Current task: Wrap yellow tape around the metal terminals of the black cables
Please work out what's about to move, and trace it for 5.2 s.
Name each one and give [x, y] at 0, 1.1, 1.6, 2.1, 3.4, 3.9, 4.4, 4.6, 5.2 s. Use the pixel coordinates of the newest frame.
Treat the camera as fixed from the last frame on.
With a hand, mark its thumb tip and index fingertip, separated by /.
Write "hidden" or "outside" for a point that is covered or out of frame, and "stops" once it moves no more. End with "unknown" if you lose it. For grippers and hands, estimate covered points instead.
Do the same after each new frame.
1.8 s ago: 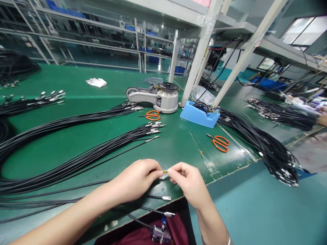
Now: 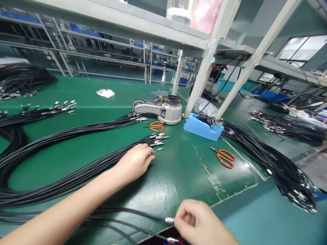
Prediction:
black cable with metal terminal: [168, 220] hidden hidden hidden [158, 205] stops
black cable with metal terminal: [152, 153] [152, 159] [149, 159] [146, 158] [154, 163] [156, 165] [157, 166] [157, 166] [159, 165]
right hand: [179, 218]/[180, 229] [152, 150]/[156, 156] [164, 101]/[163, 104] [162, 98]/[162, 99] [161, 170]/[157, 178] stops

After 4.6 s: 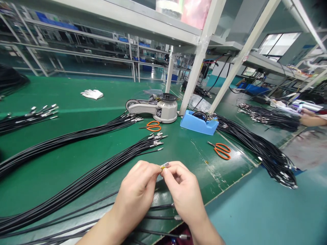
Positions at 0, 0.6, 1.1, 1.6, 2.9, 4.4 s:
black cable with metal terminal: [163, 167] [165, 165] [161, 163] [161, 162] [160, 163] [169, 186]
left hand: [156, 172]/[164, 175] [157, 172]/[167, 171] [156, 168]/[160, 169] [156, 168]/[159, 168] [161, 167]/[157, 176] [170, 187]/[168, 199]
right hand: [165, 170]/[163, 180] [166, 170]/[163, 179] [165, 171]/[159, 174] [171, 166]/[166, 167] [163, 168]/[160, 172] [170, 186]/[171, 191]

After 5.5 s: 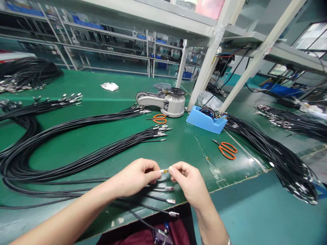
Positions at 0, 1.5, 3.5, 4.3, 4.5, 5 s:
left hand: [164, 174]/[158, 183] [153, 142]/[157, 142] unknown
right hand: [170, 168]/[171, 175] [159, 136]/[161, 138] [162, 87]/[161, 89] [159, 147]/[157, 151] stops

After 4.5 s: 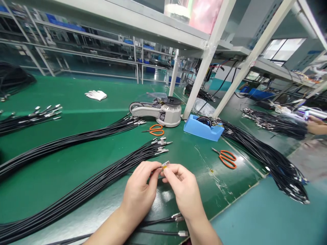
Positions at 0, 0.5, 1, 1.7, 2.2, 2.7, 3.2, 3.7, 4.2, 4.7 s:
left hand: [159, 171]/[162, 169] [157, 172]/[164, 172] [157, 172]/[166, 168] [158, 169]/[161, 170] [158, 168]/[160, 174] [159, 167]/[160, 174] [160, 167]/[161, 169] [160, 166]/[160, 170] [161, 165]/[159, 174] [162, 166]/[159, 175]
right hand: [166, 170]/[163, 175] [165, 168]/[162, 174] [165, 168]/[164, 176] [164, 170]/[162, 173] [165, 171]/[161, 173] [165, 169]/[161, 174] [164, 168]/[160, 167] [165, 166]/[165, 169] [165, 167]/[162, 169] [164, 166]/[162, 169]

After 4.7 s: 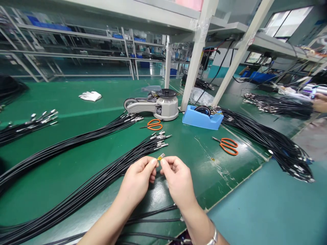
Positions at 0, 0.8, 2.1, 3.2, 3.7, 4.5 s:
black cable with metal terminal: [160, 157] [167, 165] [174, 171] [169, 177] [172, 178] [176, 184]
piece of yellow tape: [159, 159] [170, 165] hidden [174, 177] [176, 179] hidden
left hand: [159, 159]/[157, 168] [166, 168]/[167, 172] [170, 173]/[175, 169] [172, 180]/[168, 188] [176, 182]/[171, 191] [175, 183]/[175, 191]
right hand: [162, 160]/[161, 163] [176, 165]/[172, 162] [176, 171]/[176, 175] [177, 174]/[178, 179] [178, 177]/[179, 182] [179, 185]/[181, 192]

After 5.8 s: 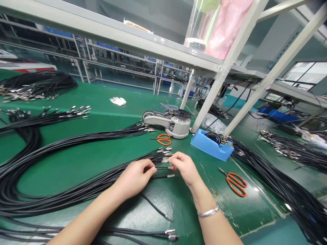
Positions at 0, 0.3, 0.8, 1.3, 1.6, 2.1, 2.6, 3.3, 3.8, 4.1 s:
black cable with metal terminal: [162, 168] [163, 162] [165, 165] [166, 167] [167, 169] [166, 174] stops
piece of yellow tape: hidden hidden hidden hidden [181, 168] [169, 182] stops
left hand: [158, 167]/[158, 170] [160, 166]/[164, 166] unknown
right hand: [169, 158]/[171, 162] [172, 153]/[172, 159] [194, 116]/[193, 118] [196, 112]/[194, 114] [185, 166]/[181, 168] [170, 191]/[167, 184] [166, 196]/[166, 184] stops

